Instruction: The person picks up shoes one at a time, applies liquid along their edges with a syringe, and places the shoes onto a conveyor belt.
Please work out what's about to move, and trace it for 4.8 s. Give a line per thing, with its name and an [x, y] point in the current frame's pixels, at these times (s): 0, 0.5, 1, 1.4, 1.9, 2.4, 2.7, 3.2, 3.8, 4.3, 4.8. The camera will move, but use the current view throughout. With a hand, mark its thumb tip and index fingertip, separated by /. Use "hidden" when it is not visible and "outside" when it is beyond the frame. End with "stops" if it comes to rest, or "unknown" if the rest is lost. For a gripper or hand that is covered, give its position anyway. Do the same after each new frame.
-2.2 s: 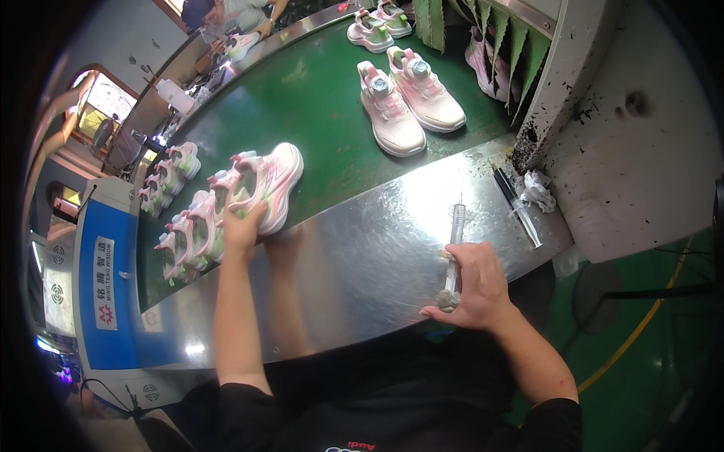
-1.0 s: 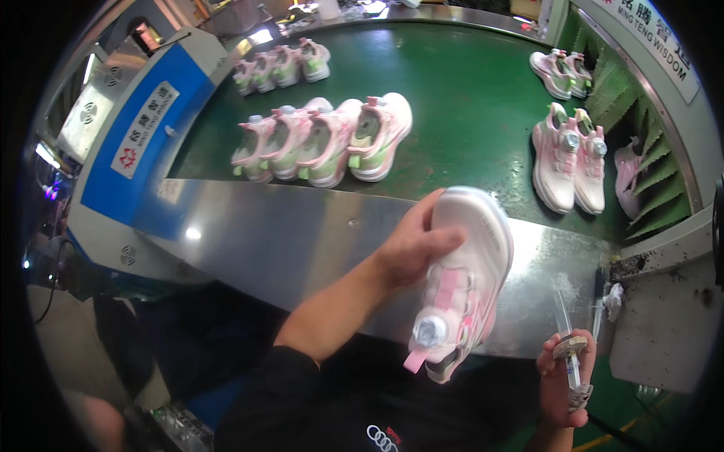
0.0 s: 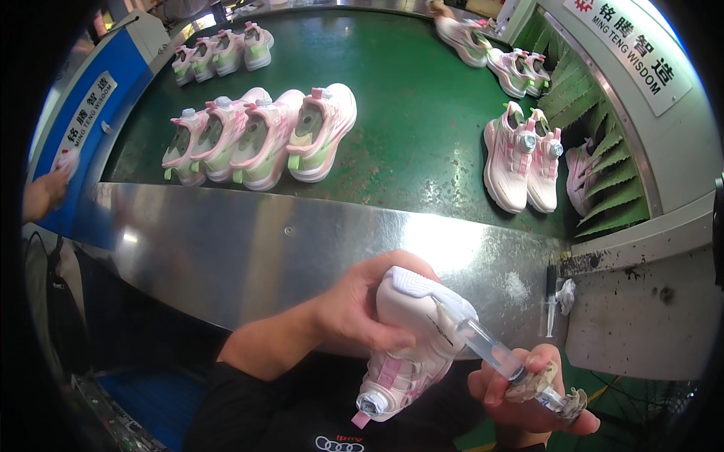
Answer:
clear syringe with taped grip: [511, 370] [512, 368] [492, 368] [478, 381] [468, 407] [467, 410] [461, 405] [447, 392] [438, 401] [453, 433] outside
pink and white sneaker: [415, 342] [409, 331] [397, 313] [387, 304] [385, 303] [380, 303] [362, 305] [334, 317] [362, 350] [372, 337] [410, 339]
left hand: [406, 347]/[431, 282] [400, 324]/[418, 255] [390, 280]/[402, 229] [382, 254]/[408, 234] [374, 236]/[407, 231] [370, 224]/[407, 226] [347, 222]/[370, 226] [276, 283]/[285, 273] [305, 399]/[305, 350] [349, 406]/[369, 365] [424, 398]/[446, 365]
right hand: [600, 413]/[531, 363] [584, 428]/[529, 364] [555, 436]/[509, 368] [536, 446]/[489, 380] outside/[479, 409] outside/[475, 412] outside/[468, 406] outside/[446, 390] outside/[439, 400] outside/[451, 429] outside

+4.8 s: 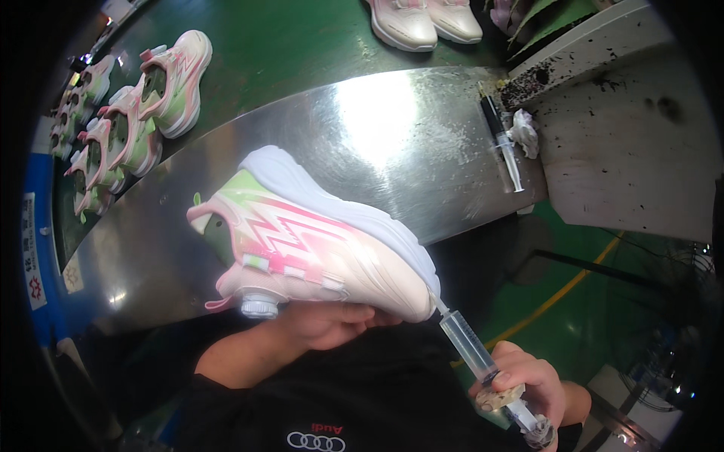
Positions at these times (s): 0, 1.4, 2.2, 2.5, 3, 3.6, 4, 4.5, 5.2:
clear syringe with taped grip: [489, 373] [444, 346] [494, 286] [435, 189] [429, 197] [426, 186] [431, 188] [451, 211] [440, 321]
pink and white sneaker: [317, 243] [333, 210] [315, 224] [251, 244] [362, 9] stops
pink and white sneaker: [179, 84] [179, 84] [179, 84] [179, 84] [179, 84] [181, 70] [191, 168] [248, 178] [248, 251]
left hand: [367, 312]/[389, 259] [395, 266]/[422, 237] [338, 312]/[373, 270] [250, 341]/[264, 272] [228, 127]/[228, 122] [177, 93]/[152, 62] [188, 251]/[139, 191] [199, 115]/[206, 128] [206, 258]/[199, 159]
right hand: outside/[493, 383] [408, 406]/[429, 364] [431, 350]/[491, 294] [396, 252]/[438, 180] [397, 243]/[437, 170] [385, 246]/[425, 174] [391, 253]/[432, 175] [453, 284]/[460, 172] [635, 406]/[465, 327]

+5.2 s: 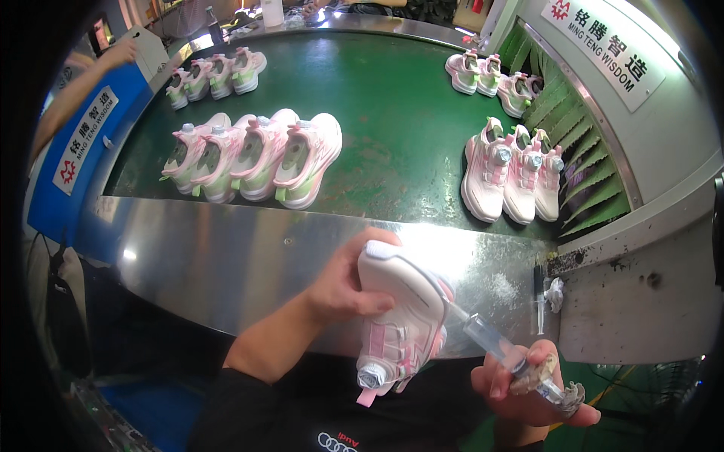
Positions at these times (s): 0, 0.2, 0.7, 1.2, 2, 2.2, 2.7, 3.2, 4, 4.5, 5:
clear syringe with taped grip: [517, 364] [511, 367] [503, 371] [499, 366] [470, 360] [466, 372] [462, 390] [457, 388] [429, 377] [435, 387] [468, 430]
pink and white sneaker: [403, 316] [407, 326] [408, 333] [399, 321] [393, 289] [395, 284] [392, 286] [393, 290] [333, 307] [369, 331] [389, 338]
left hand: [389, 310]/[399, 248] [395, 327]/[409, 266] [397, 342]/[416, 278] [388, 322]/[400, 258] [358, 247]/[384, 223] [354, 241]/[386, 220] [347, 218]/[383, 217] [355, 213]/[381, 218] [262, 320]/[261, 281] [318, 396]/[325, 349] [368, 408]/[397, 376]
right hand: [597, 419]/[535, 356] [596, 415]/[532, 357] [596, 404]/[517, 361] [578, 425]/[515, 361] [528, 423]/[481, 357] [521, 432]/[478, 370] [515, 446]/[473, 391] [504, 446]/[466, 390] [447, 447]/[428, 373] outside/[434, 386] outside/[468, 429]

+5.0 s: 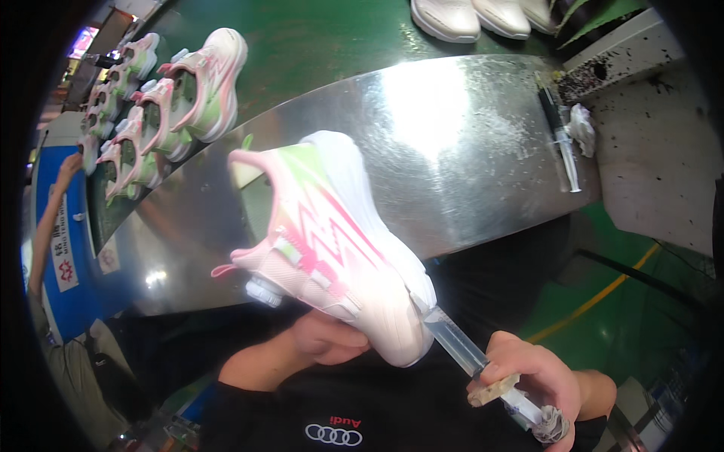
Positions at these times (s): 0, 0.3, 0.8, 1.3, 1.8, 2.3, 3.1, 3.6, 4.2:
clear syringe with taped grip: [484, 371] [528, 390] [523, 378] [501, 359] [487, 346] [527, 212] [497, 179] [498, 180] [520, 200]
pink and white sneaker: [334, 249] [358, 237] [376, 222] [383, 199] [380, 190] [327, 243] outside stops
pink and white sneaker: [210, 85] [210, 85] [210, 85] [210, 85] [210, 85] [210, 85] [210, 85] [212, 85] [269, 176]
left hand: [359, 343]/[392, 285] [405, 318]/[429, 256] [434, 283]/[448, 220] [447, 264]/[472, 234] [447, 257]/[474, 227] [334, 342]/[367, 280] [208, 161]/[199, 141] [194, 123]/[178, 104] [207, 150]/[212, 136]
right hand: outside/[484, 371] outside/[532, 397] outside/[525, 399] [453, 434]/[489, 379] [445, 406]/[470, 364] [476, 272]/[526, 204] [460, 235]/[505, 164] [453, 237]/[498, 169] [498, 284]/[524, 173]

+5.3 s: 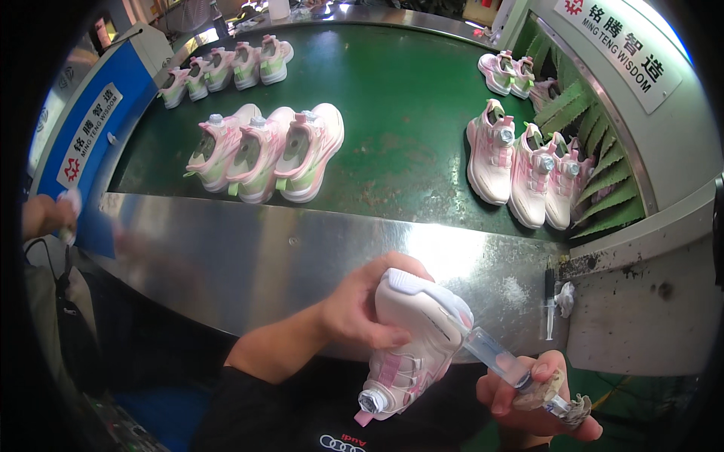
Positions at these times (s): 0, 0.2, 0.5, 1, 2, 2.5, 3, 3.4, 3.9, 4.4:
clear syringe with taped grip: [523, 379] [513, 377] [510, 375] [510, 374] [476, 395] [466, 414] [463, 413] [452, 402] [433, 397] [434, 407]
pink and white sneaker: [416, 339] [416, 345] [413, 345] [405, 335] [400, 308] [400, 306] [401, 309] [359, 315] [331, 325] [351, 349]
left hand: [401, 344]/[421, 277] [402, 353]/[427, 288] [402, 356]/[427, 291] [391, 328]/[409, 263] [376, 265]/[404, 237] [363, 245]/[399, 235] [359, 229]/[393, 230] [313, 239]/[329, 235] [266, 313]/[267, 295] [300, 402]/[304, 357]
right hand: [595, 431]/[540, 367] [595, 422]/[533, 364] [595, 419]/[531, 363] [585, 429]/[524, 365] outside/[487, 393] outside/[477, 415] outside/[471, 415] outside/[456, 403] outside/[434, 398] outside/[434, 408]

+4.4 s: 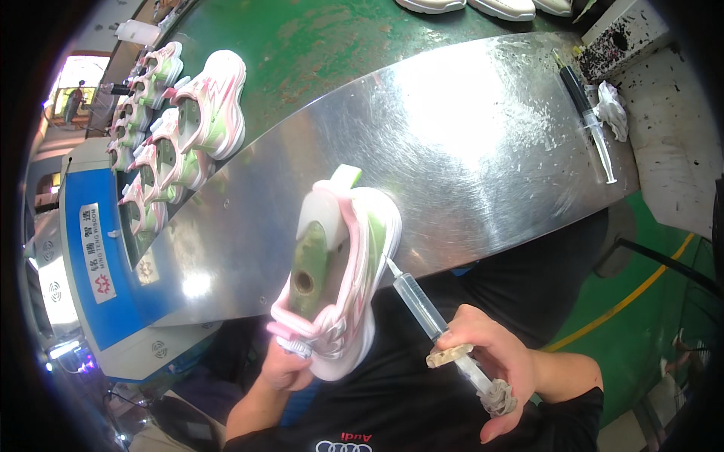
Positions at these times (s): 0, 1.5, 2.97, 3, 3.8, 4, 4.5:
clear syringe with taped grip: [445, 337] [530, 412] [519, 271] [517, 252] [493, 191] [510, 187] [515, 212]
pink and white sneaker: [339, 277] [393, 241] [311, 275] [305, 277] outside stops
pink and white sneaker: [214, 105] [214, 105] [214, 105] [214, 105] [214, 105] [214, 105] [253, 122]
left hand: [308, 358]/[313, 301] [462, 296]/[478, 258] [299, 331]/[343, 296] [289, 338]/[333, 303] [223, 193]/[217, 169] [231, 162]/[196, 138] [222, 166]/[195, 134]
right hand: [474, 444]/[437, 343] outside/[519, 436] [467, 341]/[518, 285] [467, 324]/[517, 263] [446, 262]/[491, 175] [459, 258]/[507, 178] [466, 256]/[512, 182]

